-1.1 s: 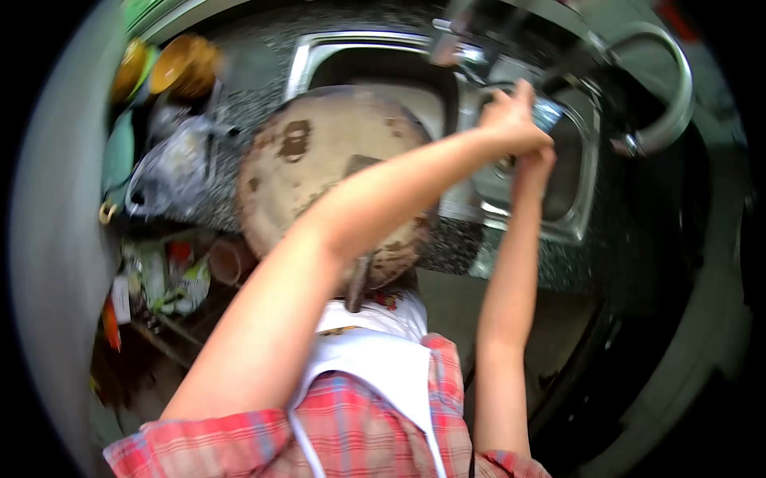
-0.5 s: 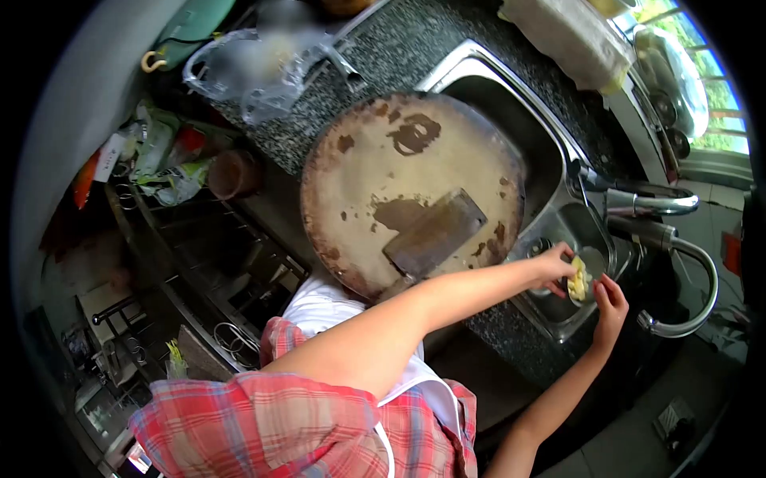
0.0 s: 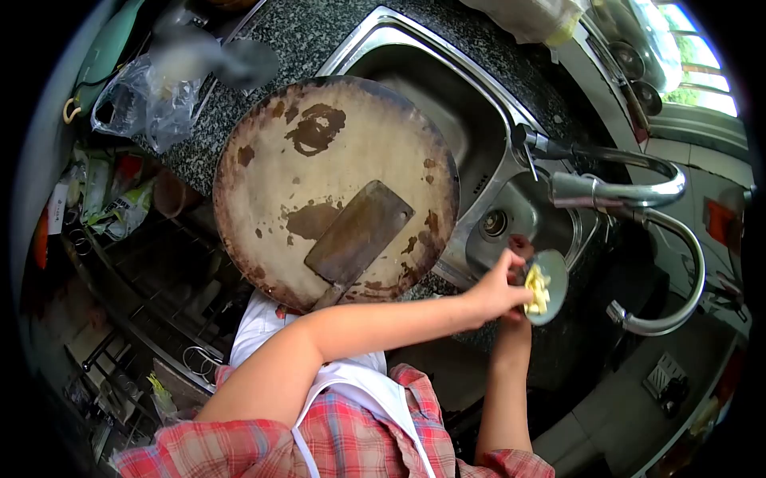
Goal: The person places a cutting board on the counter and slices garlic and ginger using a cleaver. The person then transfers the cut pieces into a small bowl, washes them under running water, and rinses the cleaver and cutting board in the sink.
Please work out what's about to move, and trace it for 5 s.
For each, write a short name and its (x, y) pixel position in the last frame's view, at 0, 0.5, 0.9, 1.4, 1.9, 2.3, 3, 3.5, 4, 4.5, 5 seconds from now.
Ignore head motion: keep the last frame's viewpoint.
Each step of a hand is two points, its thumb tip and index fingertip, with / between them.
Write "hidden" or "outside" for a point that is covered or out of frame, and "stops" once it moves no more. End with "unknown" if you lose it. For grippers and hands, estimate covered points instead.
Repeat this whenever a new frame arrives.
small grey-green bowl of garlic and ginger: (545, 288) (561, 317) (554, 305) (559, 342) (533, 330) (487, 266) (453, 241) (399, 235) (372, 221) (325, 163) (321, 188)
left hand: (533, 296)/(524, 266) (548, 324)/(544, 293) (542, 317)/(538, 278) (547, 355)/(543, 313) (513, 338)/(506, 291) (460, 282)/(448, 231) (426, 268)/(419, 222) (363, 256)/(364, 208) (327, 238)/(333, 190) (286, 188)/(290, 147) (281, 194)/(293, 159)
right hand: (506, 246)/(505, 244) (491, 218)/(493, 218) (506, 223)/(508, 224) (603, 242)/(600, 242) (571, 252)/(576, 246) (520, 238)/(519, 231) (574, 219)/(565, 209) (609, 226)/(596, 235) (516, 243)/(512, 239) (513, 219)/(504, 213) (463, 244)/(482, 219)

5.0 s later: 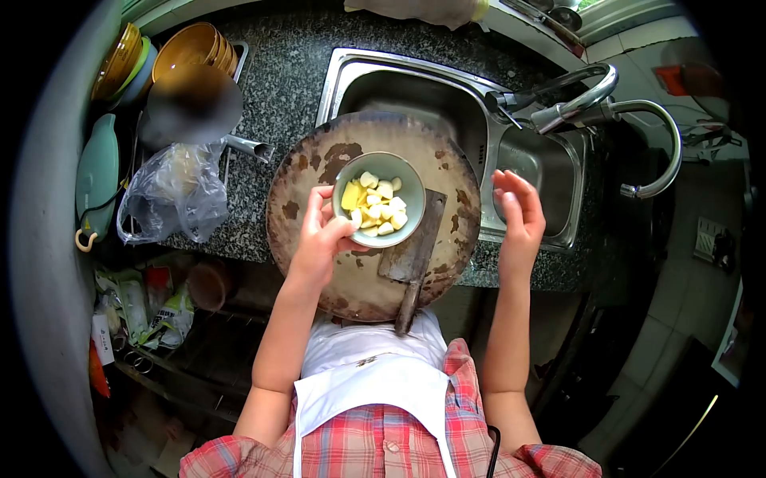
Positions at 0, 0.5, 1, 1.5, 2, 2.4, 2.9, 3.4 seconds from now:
small grey-green bowl of garlic and ginger: (379, 200) (320, 143) (289, 79) (280, 78) stops
metal cleaver: (413, 245) (413, 245) (413, 245) (413, 245) (413, 245) (415, 232) (507, 185) (539, 165)
round wooden cutting board: (373, 217) (373, 217) (373, 217) (373, 217) (373, 217) (371, 219) (373, 196) (381, 168)
left hand: (352, 216)/(345, 189) (300, 164)/(297, 145) (283, 99)/(285, 89) (271, 93)/(276, 89) (390, 253)/(376, 243) (303, 278)/(307, 280) (300, 251)/(308, 238) (302, 179)/(313, 176)
right hand: (495, 194)/(499, 171) (509, 229)/(511, 225) (485, 270)/(488, 265) (468, 261)/(476, 252) (462, 125)/(468, 126) (417, 285)/(442, 277) (516, 237)/(527, 225) (548, 214)/(557, 209)

